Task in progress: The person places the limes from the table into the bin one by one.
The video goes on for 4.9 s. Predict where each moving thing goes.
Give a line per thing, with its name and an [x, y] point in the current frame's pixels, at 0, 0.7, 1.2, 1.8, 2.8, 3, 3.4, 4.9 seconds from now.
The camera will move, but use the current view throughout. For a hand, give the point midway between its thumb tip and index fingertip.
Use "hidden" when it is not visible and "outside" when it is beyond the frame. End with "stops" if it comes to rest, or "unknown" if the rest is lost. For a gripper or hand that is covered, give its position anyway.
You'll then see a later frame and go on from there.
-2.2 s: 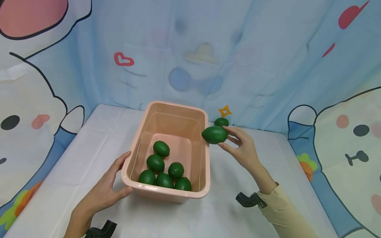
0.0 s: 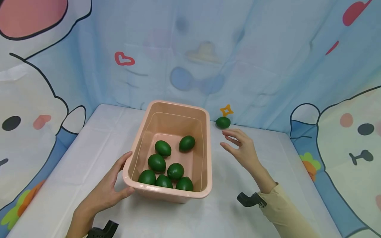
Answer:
right hand: [231, 138] [239, 133] [241, 130] [239, 128] [233, 123] [232, 123] [232, 123] [235, 125]

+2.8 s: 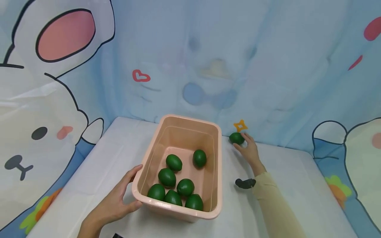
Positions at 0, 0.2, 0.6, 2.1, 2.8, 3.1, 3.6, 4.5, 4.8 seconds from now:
green lime: [237, 138] [237, 138] [237, 139] [241, 140] [244, 141] [244, 142] [244, 143] [233, 144] [227, 146]
right hand: [247, 137] [246, 138] [246, 138] [249, 140] [252, 140] [253, 142] [253, 141] [243, 142] [238, 143]

